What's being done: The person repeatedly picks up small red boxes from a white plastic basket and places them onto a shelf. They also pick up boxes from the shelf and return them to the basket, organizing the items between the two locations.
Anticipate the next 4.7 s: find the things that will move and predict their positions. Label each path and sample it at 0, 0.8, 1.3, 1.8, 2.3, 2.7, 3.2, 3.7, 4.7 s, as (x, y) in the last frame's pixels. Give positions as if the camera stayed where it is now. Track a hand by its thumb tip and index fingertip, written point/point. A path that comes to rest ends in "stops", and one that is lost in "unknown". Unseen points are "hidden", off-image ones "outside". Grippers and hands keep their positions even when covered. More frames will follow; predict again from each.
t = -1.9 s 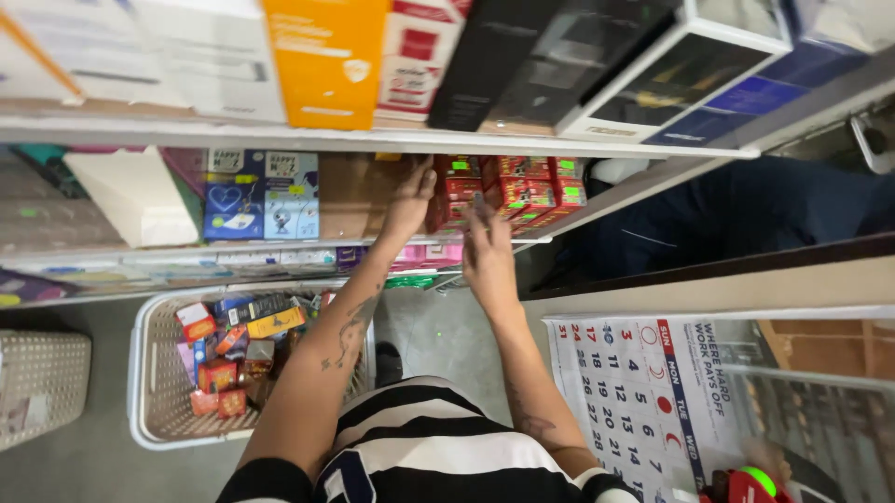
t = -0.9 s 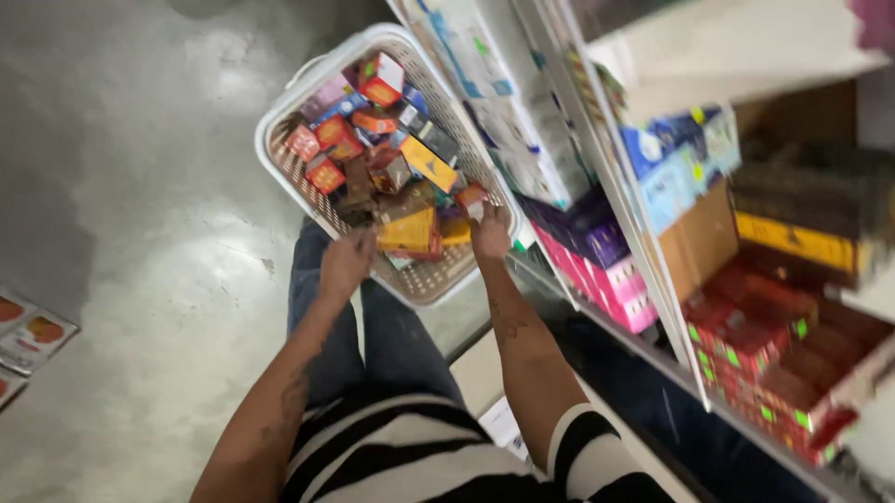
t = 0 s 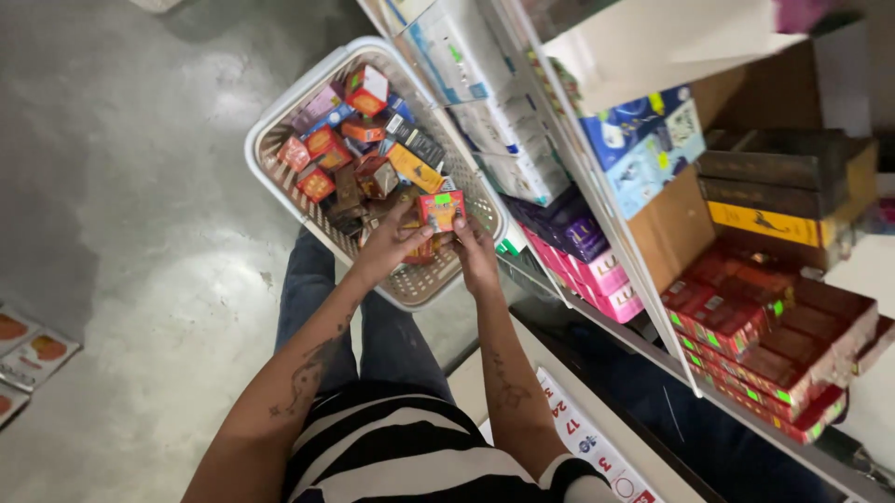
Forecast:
red-orange box with white label: (441, 211) (369, 251) (367, 265) (385, 272) stops
dark red glossy box: (375, 176) (373, 195) (389, 219) (570, 266) (724, 350) (779, 385) (764, 370) (762, 370) hidden
left hand: (428, 229)/(416, 199) (383, 272)/(378, 257) (355, 253)/(349, 238) (565, 279)/(586, 235) (726, 375)/(741, 327) (782, 465)/(862, 395) (756, 388)/(783, 368) (765, 428)/(794, 362) (824, 337)/(860, 325)
right hand: (462, 220)/(452, 218) (378, 211)/(388, 181) (381, 233)/(398, 196) (570, 312)/(629, 274) (771, 434)/(789, 377) (749, 443)/(820, 461) (780, 452)/(818, 441) (764, 438)/(796, 426) (888, 383)/(894, 381)

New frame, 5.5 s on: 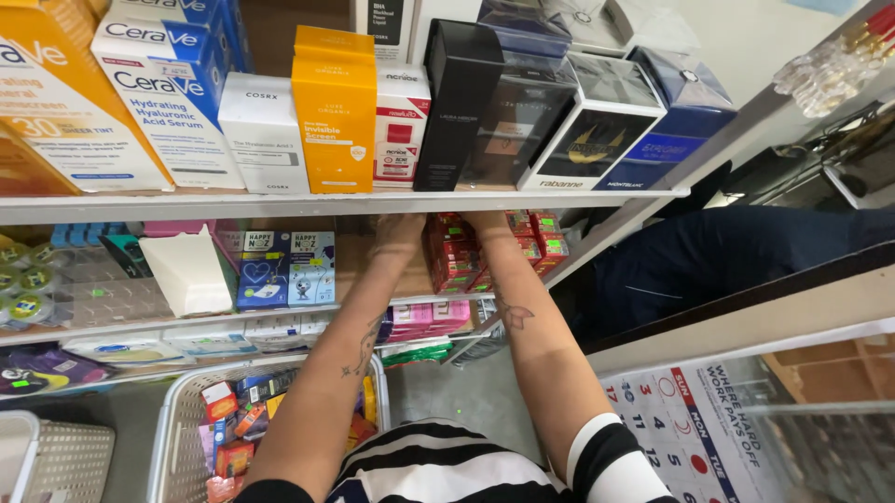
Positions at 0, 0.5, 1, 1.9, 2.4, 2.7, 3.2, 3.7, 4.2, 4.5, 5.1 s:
red-orange box with white label: (220, 401) (220, 401) (220, 401) (220, 401) (220, 401) (220, 401) (221, 475) (327, 456) (339, 434) (326, 451) (329, 453)
red-orange box: (235, 457) (235, 457) (235, 457) (235, 457) (235, 457) outside (287, 450) (335, 443) (350, 424) (344, 426) (333, 431)
red-orange box: outside outside outside outside outside outside outside outside outside (309, 481) (340, 490)
left hand: (419, 217)/(423, 203) (423, 235)/(422, 212) (457, 283)/(442, 244) (325, 454)/(328, 447) outside outside (215, 474)/(208, 486) outside outside (292, 490)/(260, 485) outside
right hand: (447, 178)/(454, 184) (451, 185)/(456, 186) (447, 202)/(452, 200) (318, 451)/(315, 447) outside outside (273, 442)/(273, 442) (323, 423)/(313, 431) (330, 408)/(321, 419) (316, 448)/(319, 437) (343, 469)/(319, 448)

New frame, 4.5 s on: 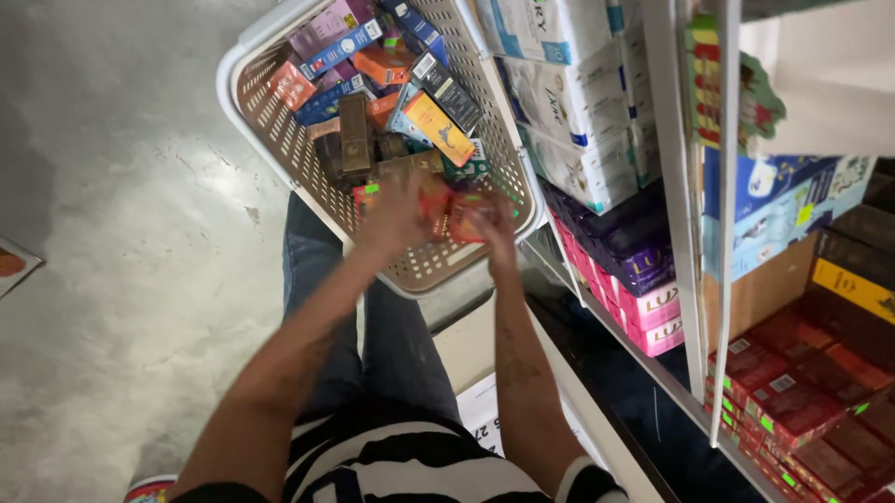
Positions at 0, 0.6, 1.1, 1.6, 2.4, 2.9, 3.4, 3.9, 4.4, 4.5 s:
red-orange box with white label: (473, 217) (464, 210) (511, 249) (703, 462) outside (852, 497) outside hidden hidden hidden
red-orange box: (510, 229) (481, 191) (500, 211) (523, 235) stops
red-orange box: (427, 203) (410, 208) (408, 188) stops
left hand: (431, 217)/(418, 172) (375, 215)/(387, 178) (494, 248)/(485, 203) (699, 395)/(689, 353) outside/(891, 479) outside outside outside outside outside
right hand: (480, 213)/(483, 198) (451, 231)/(463, 193) (493, 272)/(546, 240) (656, 474)/(797, 466) outside outside outside outside outside outside

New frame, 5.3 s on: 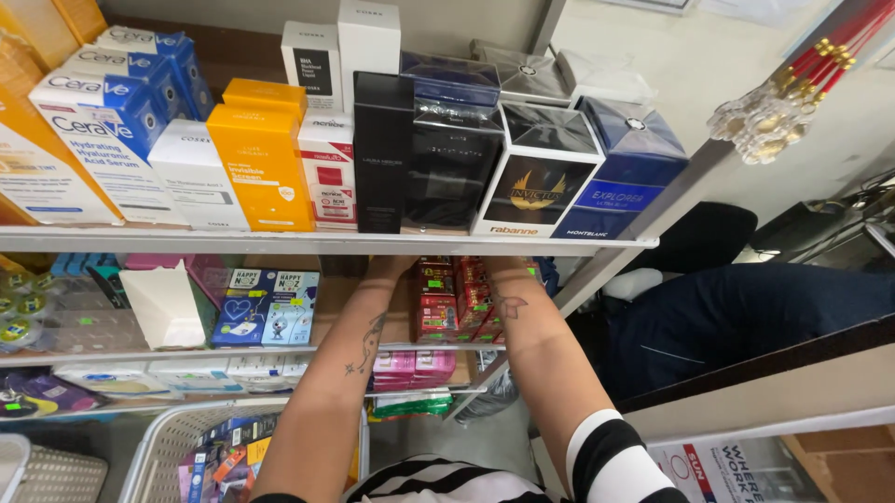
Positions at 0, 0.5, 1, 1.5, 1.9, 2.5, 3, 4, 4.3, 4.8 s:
red-orange box: outside outside outside outside outside outside outside outside (264, 469) (331, 390)
left hand: (424, 228)/(406, 209) (448, 354)/(428, 287) (458, 351)/(428, 298) (457, 351)/(430, 301) (455, 348)/(426, 298) (454, 351)/(425, 304) (388, 380)/(380, 369) outside (291, 488)/(289, 461) (343, 415)/(327, 355)
right hand: (467, 202)/(467, 189) (475, 261)/(470, 253) (462, 368)/(456, 345) (466, 373)/(456, 345) (471, 381)/(461, 349) (466, 383)/(458, 352) (414, 419)/(401, 404) outside (301, 487)/(291, 440) (366, 411)/(373, 357)

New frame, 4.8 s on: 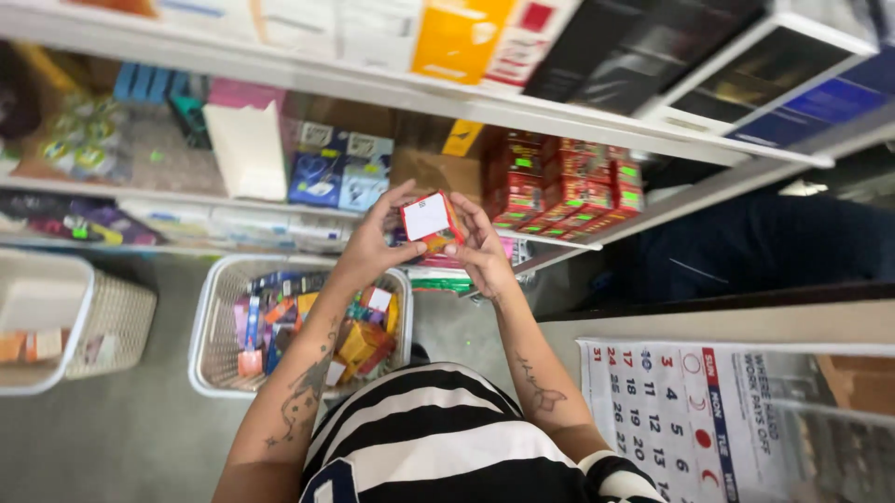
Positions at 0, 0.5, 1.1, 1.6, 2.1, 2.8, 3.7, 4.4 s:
red-orange box: (428, 219) (480, 199) (487, 237) (534, 189) (533, 182) (544, 185) stops
left hand: (426, 248)/(413, 183) (442, 199)/(471, 194) (457, 195)/(472, 219) (497, 208)/(499, 173) (518, 216)/(507, 170) (517, 222)/(507, 174) (513, 210)/(510, 180) (514, 209)/(509, 183)
right hand: (447, 248)/(454, 196) (490, 229)/(517, 180) (493, 263)/(514, 198) (546, 216)/(558, 160) (544, 207)/(557, 154) (576, 206)/(591, 167) (543, 232)/(546, 211) (542, 230)/(545, 213)

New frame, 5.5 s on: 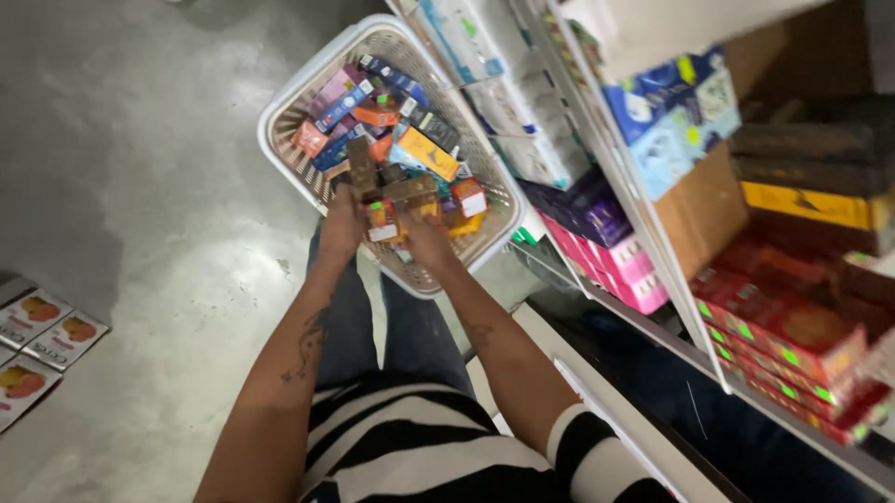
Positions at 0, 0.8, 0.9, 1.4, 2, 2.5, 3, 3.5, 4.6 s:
red-orange box with white label: (380, 221) (494, 209) (550, 221) (838, 386) outside (874, 304) (881, 309) (882, 324) (850, 310)
left hand: (360, 204)/(353, 196) (472, 217)/(473, 211) (534, 231)/(534, 210) (820, 441)/outside outside (842, 322)/outside (838, 320)/outside (850, 330)/outside (420, 236)/(413, 236)
right hand: (406, 240)/(395, 215) (502, 253)/(536, 210) (559, 278)/(619, 245) (857, 493)/outside outside (890, 349)/outside outside outside (508, 239)/(510, 240)

